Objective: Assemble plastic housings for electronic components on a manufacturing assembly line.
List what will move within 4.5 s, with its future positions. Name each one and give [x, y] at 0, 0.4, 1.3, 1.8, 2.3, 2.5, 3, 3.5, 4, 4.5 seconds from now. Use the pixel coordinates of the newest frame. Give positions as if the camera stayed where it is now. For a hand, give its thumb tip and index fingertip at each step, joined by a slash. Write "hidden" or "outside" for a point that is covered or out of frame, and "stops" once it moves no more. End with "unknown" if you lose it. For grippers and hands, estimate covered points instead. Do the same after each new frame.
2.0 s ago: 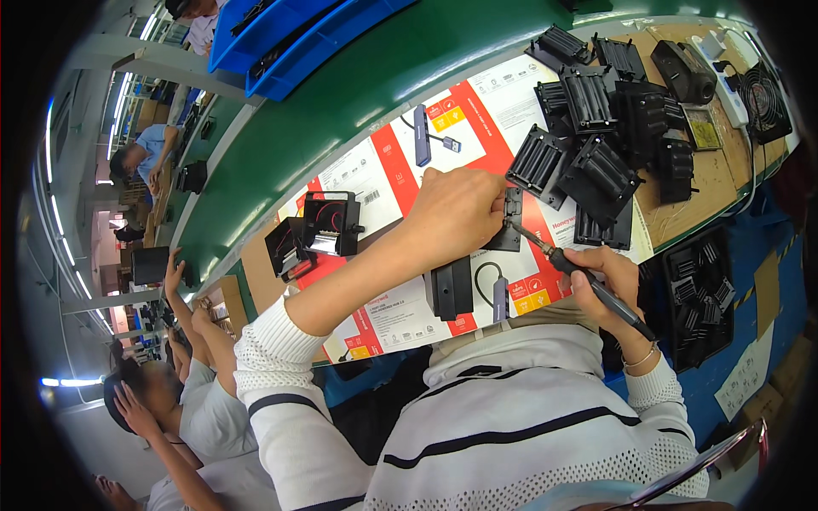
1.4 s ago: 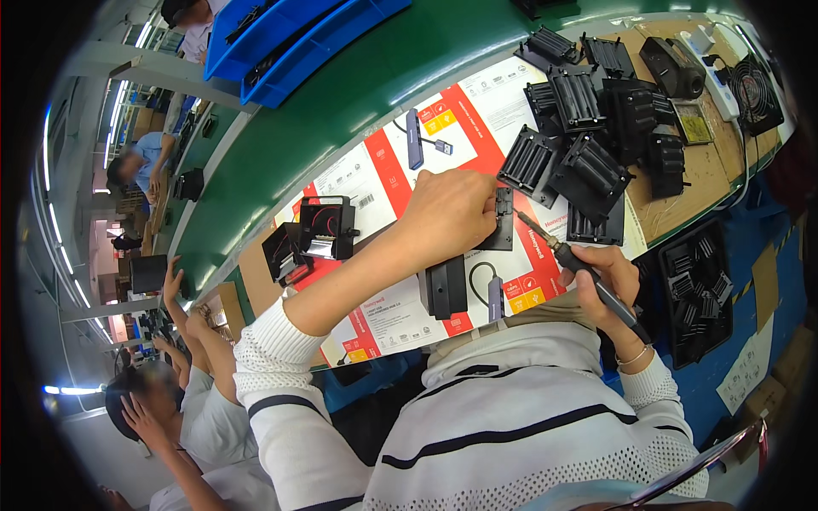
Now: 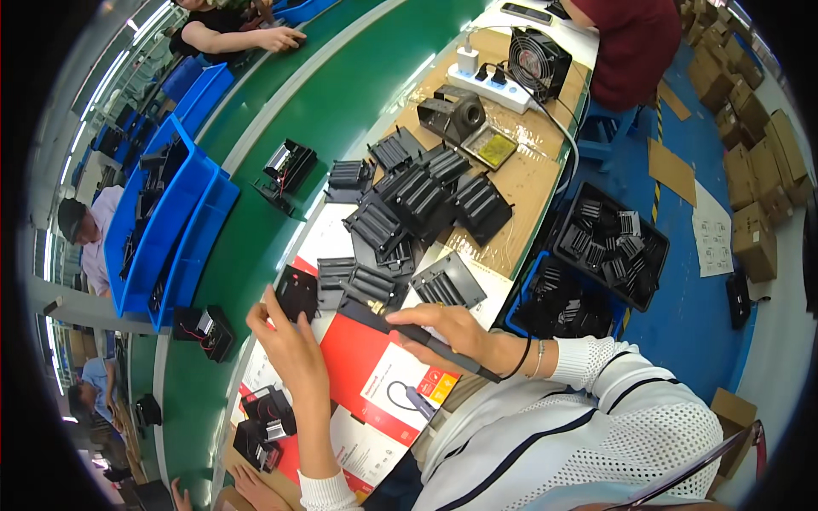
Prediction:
soldering iron: [432, 342] [544, 249] [555, 252] [472, 360] [484, 376] [485, 377] [489, 377] [492, 373] [489, 373] [488, 352]
left hand: [300, 319]/[272, 294] [325, 307]/[313, 293] [434, 322]/[429, 320] [389, 374]/[383, 367] [403, 375]/[395, 372] stops
right hand: [404, 345]/[393, 316] [528, 253]/[540, 216] [552, 261]/[552, 234] [463, 365]/[450, 350] [477, 378]/[469, 363] [478, 379]/[471, 364] [482, 379]/[474, 365] [483, 378]/[478, 363] [479, 376]/[473, 364] [488, 354]/[482, 342]

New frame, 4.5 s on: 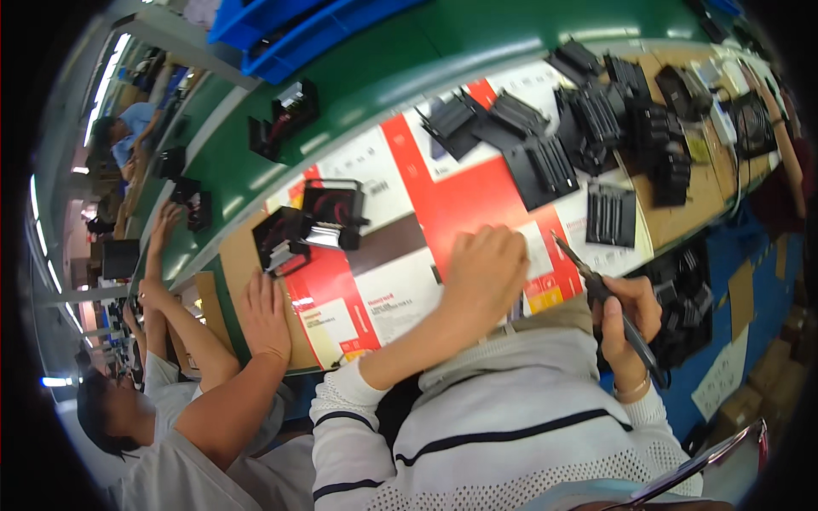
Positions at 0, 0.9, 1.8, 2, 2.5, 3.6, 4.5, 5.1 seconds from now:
soldering iron: [605, 299] [577, 221] [445, 200] [438, 203] [458, 198] [490, 224] [526, 212] [524, 213]
black plastic housing with wires and bracket: [332, 215] [332, 215] [359, 223] [368, 232] [381, 242] [398, 285] [412, 277] [410, 277]
black battery holder plate: [454, 124] [468, 126] [431, 219] [431, 219] [431, 219] [445, 210] [455, 205] [454, 206]
left hand: [523, 264]/[519, 260] [457, 134]/[435, 114] [392, 241]/[376, 232] [406, 259]/[385, 250] [402, 267]/[399, 257] [422, 221]/[424, 227] [433, 207]/[431, 212] [433, 208]/[431, 213]
right hand: [605, 301]/[605, 287] [572, 213]/[566, 194] [435, 212]/[418, 200] [428, 212]/[411, 200] [450, 207]/[435, 196] [470, 225]/[460, 208] [507, 211]/[499, 201] [506, 211]/[497, 202]

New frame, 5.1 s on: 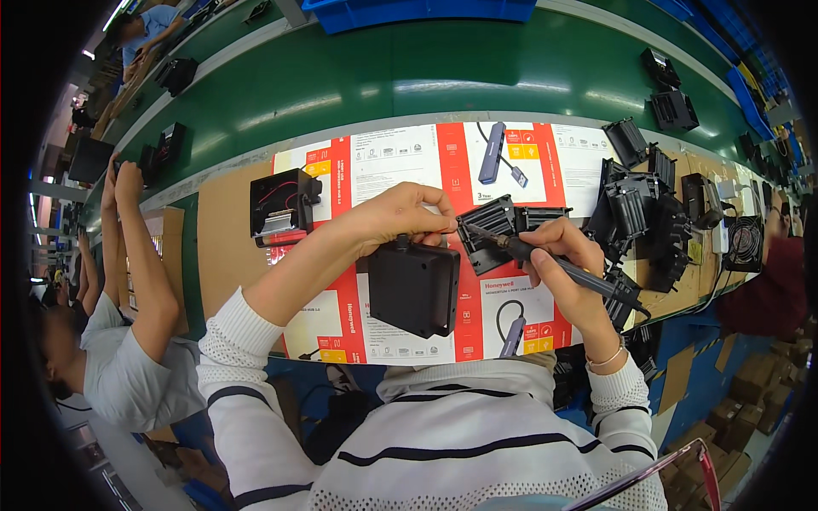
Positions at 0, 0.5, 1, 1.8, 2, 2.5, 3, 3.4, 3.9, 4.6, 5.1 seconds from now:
soldering iron: [550, 262] [543, 270] [549, 267] [476, 221] [483, 220] [500, 212] [523, 196] [536, 222] [542, 222] [594, 258] [569, 283]
black plastic housing with wires and bracket: [413, 287] [413, 287] [413, 287] [413, 284] [424, 283] [410, 283] [391, 275] [415, 279] [417, 279] [429, 274] [428, 273]
black battery holder plate: [488, 234] [488, 235] [489, 235] [492, 227] [496, 232] [476, 235] [474, 235] [485, 233] [488, 229] [498, 220] [497, 219]
black battery holder plate: [542, 221] [542, 221] [542, 221] [542, 221] [542, 221] [542, 221] [542, 221] [520, 244] [526, 245] [556, 223] [556, 223]
left hand: [458, 225]/[451, 228] [456, 224]/[450, 228] [456, 223]/[448, 227] [445, 220]/[439, 227] [449, 231]/[448, 234] [444, 226]/[436, 225] [441, 233]/[437, 230] [467, 232]/[459, 229] [468, 234]/[462, 232] [491, 217]/[480, 213] [491, 215]/[477, 213]
right hand: [534, 254]/[526, 243] [528, 272]/[524, 248] [540, 269]/[535, 246] [458, 237]/[463, 227] [468, 237]/[469, 225] [502, 241]/[483, 206] [500, 227]/[504, 186] [516, 255]/[518, 208] [524, 257]/[527, 210] [579, 254]/[588, 227] [556, 275]/[557, 260]

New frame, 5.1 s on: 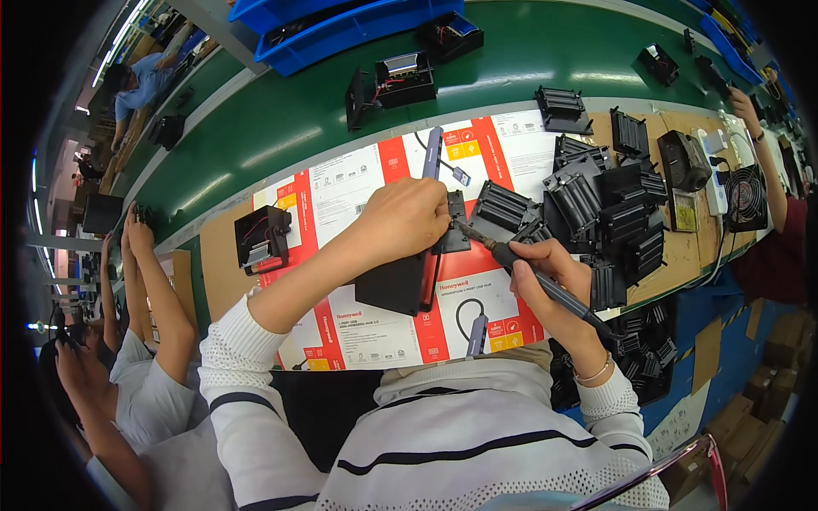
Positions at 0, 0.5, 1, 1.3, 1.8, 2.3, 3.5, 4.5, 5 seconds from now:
soldering iron: [530, 275] [514, 279] [530, 240] [508, 193] [534, 173] [606, 165] [431, 226] [411, 247] [438, 205]
black plastic housing with wires and bracket: [396, 281] [398, 280] [399, 280] [403, 198] [220, 166] stops
black battery holder plate: [454, 221] [459, 220] [460, 221] [443, 137] [223, 139] stops
black battery holder plate: [500, 213] [500, 213] [500, 213] [491, 209] [496, 187] [548, 151] [427, 251] [433, 210] [427, 222]
black battery holder plate: [534, 245] [534, 245] [534, 245] [534, 245] [534, 245] [531, 211] [516, 204] stops
black plastic housing with wires: [450, 37] [450, 37] [450, 37] [450, 37] [359, 59] [338, 167] [364, 250] [366, 247] [328, 340]
left hand: [443, 218]/[431, 218] [441, 219]/[430, 217] [438, 219]/[427, 217] [420, 131]/[414, 134] [362, 75]/[352, 64] [374, 193]/[358, 176] [317, 284]/[316, 270] [371, 290]/[375, 283] [366, 288]/[372, 288]
right hand: [513, 268]/[515, 252] [504, 277]/[508, 258] [519, 243]/[512, 225] [500, 221]/[494, 181] [503, 203]/[517, 160] [541, 170]/[587, 163] [450, 249]/[416, 225] [404, 274]/[392, 256] [434, 230]/[419, 197]

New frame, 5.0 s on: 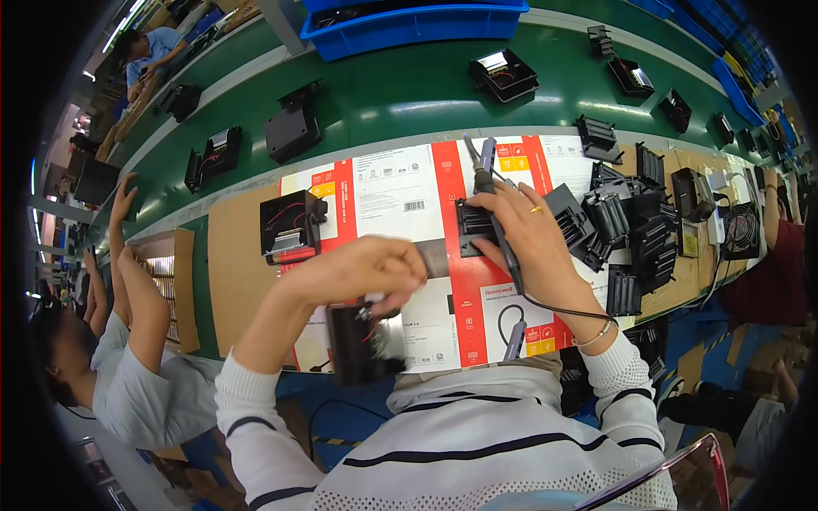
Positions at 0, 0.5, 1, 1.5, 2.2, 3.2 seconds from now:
soldering iron: [492, 211] [522, 253] [542, 271] [497, 251] [539, 288] [539, 295]
black battery holder plate: [478, 226] [485, 252] [493, 249] [483, 261] [494, 263] [494, 263]
black plastic housing with wires: [366, 340] [420, 297] [423, 282] [402, 292] [403, 293] hidden
left hand: [416, 286]/[419, 287] [457, 242]/[448, 247] [464, 228]/[454, 235] [451, 252]/[444, 261] [459, 248]/[450, 253] unknown
right hand: [484, 235]/[476, 201] [502, 262]/[506, 241] [531, 273]/[529, 257] [490, 259]/[481, 238] [531, 294]/[527, 277] [532, 300]/[530, 279]

